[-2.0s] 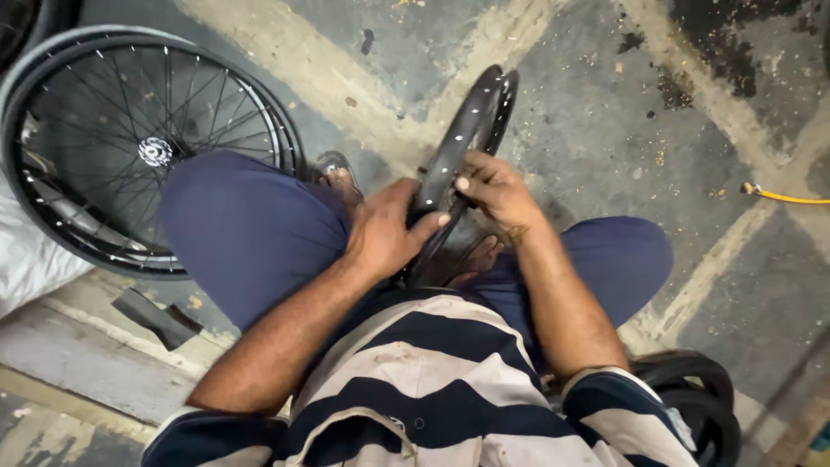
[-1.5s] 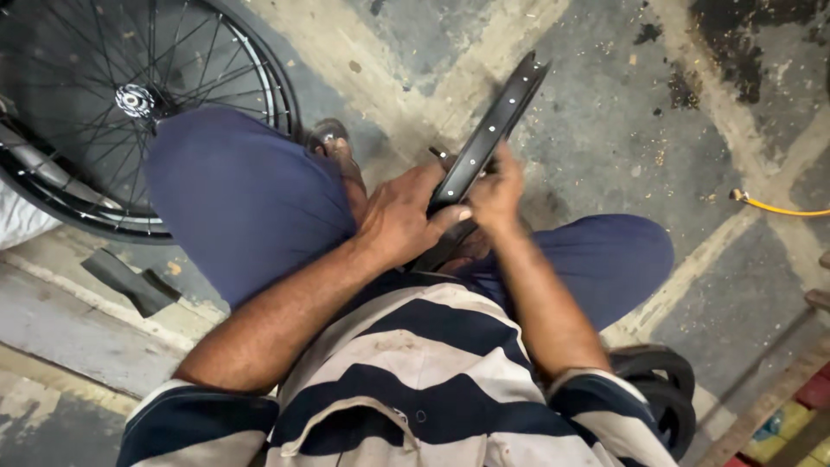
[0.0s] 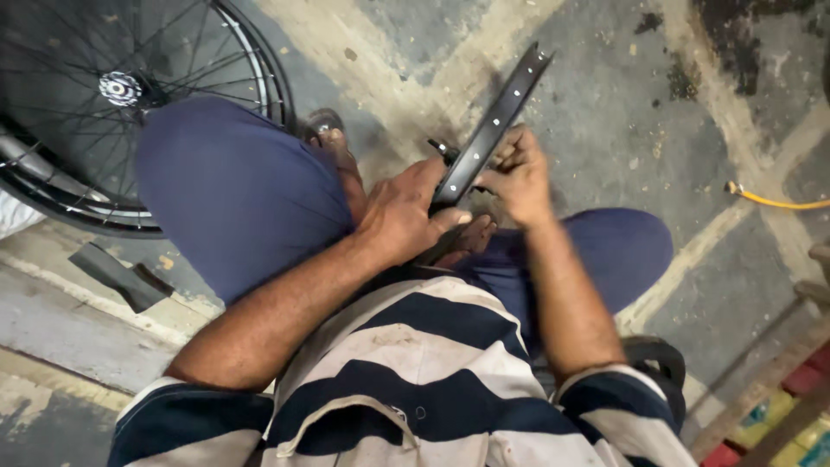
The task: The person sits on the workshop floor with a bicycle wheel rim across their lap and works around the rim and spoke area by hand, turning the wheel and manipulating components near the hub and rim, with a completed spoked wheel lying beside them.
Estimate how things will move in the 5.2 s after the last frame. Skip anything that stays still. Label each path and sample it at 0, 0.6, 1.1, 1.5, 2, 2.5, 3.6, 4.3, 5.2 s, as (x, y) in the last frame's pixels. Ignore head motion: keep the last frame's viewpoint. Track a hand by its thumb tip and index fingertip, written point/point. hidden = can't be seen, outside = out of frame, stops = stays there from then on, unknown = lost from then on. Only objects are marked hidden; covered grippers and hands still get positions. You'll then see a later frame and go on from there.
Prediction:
left hand: (463, 214)/(447, 170) (465, 214)/(443, 182) (468, 216)/(445, 178) (464, 206)/(440, 171) (461, 208)/(441, 168) (462, 207)/(441, 167) (459, 198)/(437, 149) (446, 211)/(432, 139) (449, 207)/(433, 144)
right hand: (471, 162)/(485, 147) (473, 165)/(483, 156) (454, 152)/(466, 139) (475, 147)/(492, 137) (477, 169)/(463, 137) (454, 145)/(453, 119) (470, 163)/(482, 129) (460, 158)/(457, 146) (456, 167)/(455, 145)

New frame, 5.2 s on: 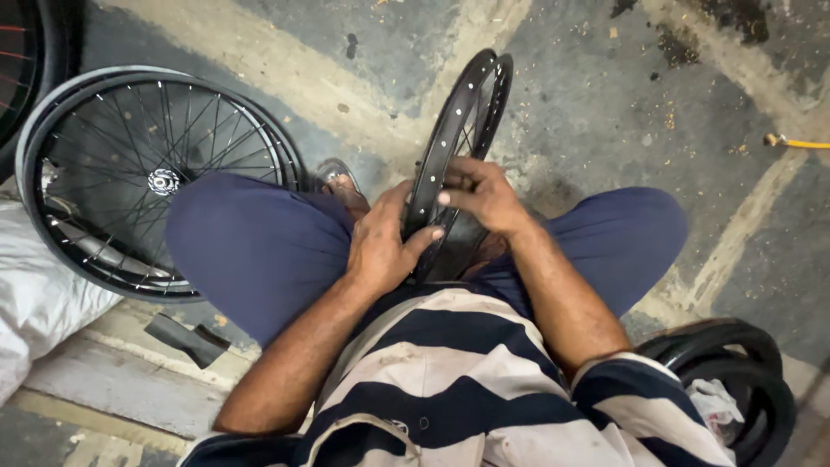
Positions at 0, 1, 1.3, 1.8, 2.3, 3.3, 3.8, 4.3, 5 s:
left hand: (438, 230)/(412, 180) (440, 231)/(417, 196) (436, 227)/(412, 191) (440, 230)/(411, 192) (439, 231)/(414, 197) (439, 230)/(413, 194) (436, 230)/(410, 201) (444, 163)/(412, 110) (430, 204)/(417, 165)
right hand: (446, 192)/(442, 173) (441, 188)/(444, 162) (451, 197)/(455, 179) (444, 187)/(449, 170) (450, 197)/(425, 175) (445, 192)/(448, 167) (450, 191)/(425, 174) (433, 191)/(439, 181) (428, 159)/(421, 156)

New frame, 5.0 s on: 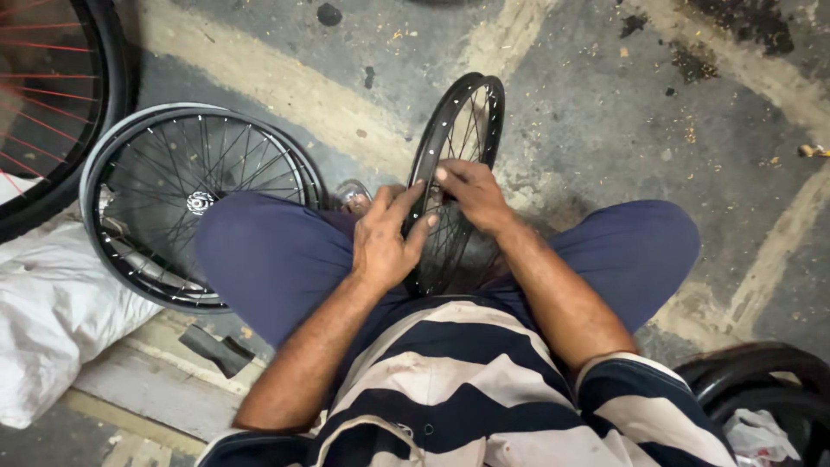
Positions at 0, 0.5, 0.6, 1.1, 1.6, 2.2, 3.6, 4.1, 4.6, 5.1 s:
left hand: (432, 218)/(418, 181) (434, 220)/(406, 202) (434, 223)/(408, 199) (441, 226)/(413, 198) (446, 230)/(421, 198) (446, 230)/(417, 199) (443, 227)/(416, 199) stops
right hand: (436, 177)/(430, 175) (436, 197)/(445, 184) (445, 202)/(455, 189) (458, 190)/(454, 176) (452, 196)/(460, 177) (449, 186)/(462, 186) (456, 182)/(463, 178) (453, 198)/(446, 175) (432, 190)/(428, 170) (451, 185)/(461, 179)

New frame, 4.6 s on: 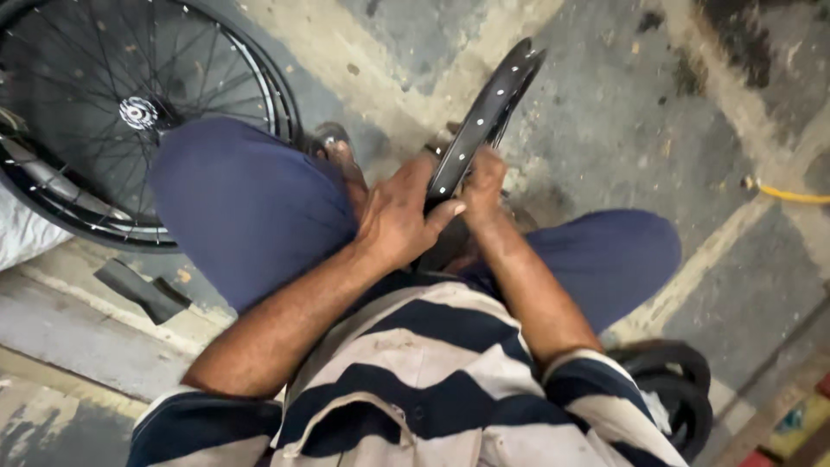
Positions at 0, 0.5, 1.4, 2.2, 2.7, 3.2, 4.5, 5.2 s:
black spoked bicycle wheel: (476, 140) (469, 138) (474, 144) (472, 138) (466, 150) (475, 151) (469, 144) (477, 163)
left hand: (457, 208)/(435, 173) (457, 202)/(434, 169) (458, 211)/(437, 173) (457, 201)/(431, 166) (466, 152)/(469, 96) (457, 200)/(456, 146) (472, 161)/(458, 130) (505, 141)/(519, 138)
right hand: (444, 160)/(445, 138) (460, 157)/(474, 155) (462, 177)/(449, 150) (468, 157)/(479, 150) (474, 157)/(475, 142) (463, 145)/(450, 139) (469, 129)/(482, 120) (496, 156)/(512, 119)

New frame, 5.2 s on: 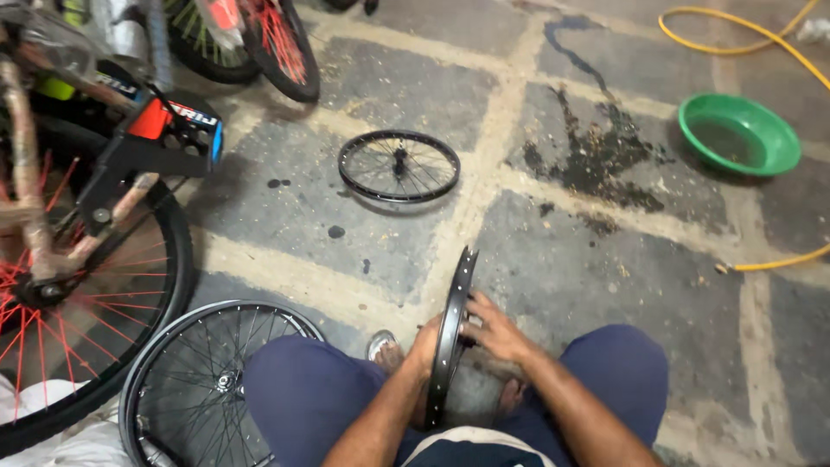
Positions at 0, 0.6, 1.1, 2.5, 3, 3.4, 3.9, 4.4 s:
black spoked bicycle wheel: (450, 337) (455, 332) (451, 330) (468, 325) stops
left hand: (458, 313)/(469, 309) (455, 312)/(468, 308) (457, 320)/(466, 317) (453, 336)/(466, 334) (452, 332)/(464, 327) (471, 333)/(481, 332) (458, 331)/(474, 331) (457, 331)/(471, 328)
right hand: (462, 327)/(460, 300) (466, 327)/(460, 304) (465, 331)/(457, 306) (468, 328)/(477, 308) (463, 323)/(475, 306) (476, 339)/(464, 312) (473, 341)/(468, 314) (473, 329)/(477, 311)

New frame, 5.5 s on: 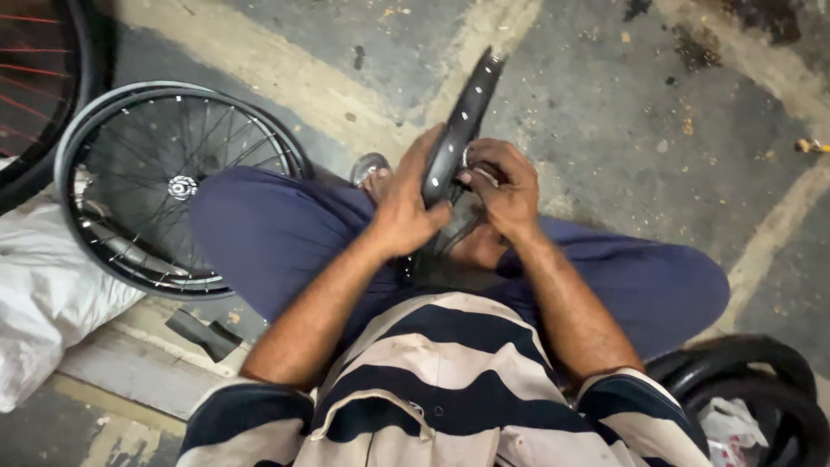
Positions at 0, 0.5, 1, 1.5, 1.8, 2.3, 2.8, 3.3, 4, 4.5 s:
left hand: (445, 201)/(434, 122) (439, 219)/(423, 142) (436, 210)/(416, 133) (441, 212)/(424, 135) (438, 213)/(423, 137) (444, 212)/(427, 137) (446, 212)/(429, 135) (452, 216)/(436, 138) stops
right hand: (471, 179)/(473, 160) (451, 177)/(459, 165) (435, 170)/(450, 151) (447, 170)/(448, 144) (442, 176)/(456, 162) (464, 154)/(479, 152) (452, 186)/(437, 157) (463, 177)/(476, 155) (477, 176)/(479, 160) (474, 179)/(460, 159)

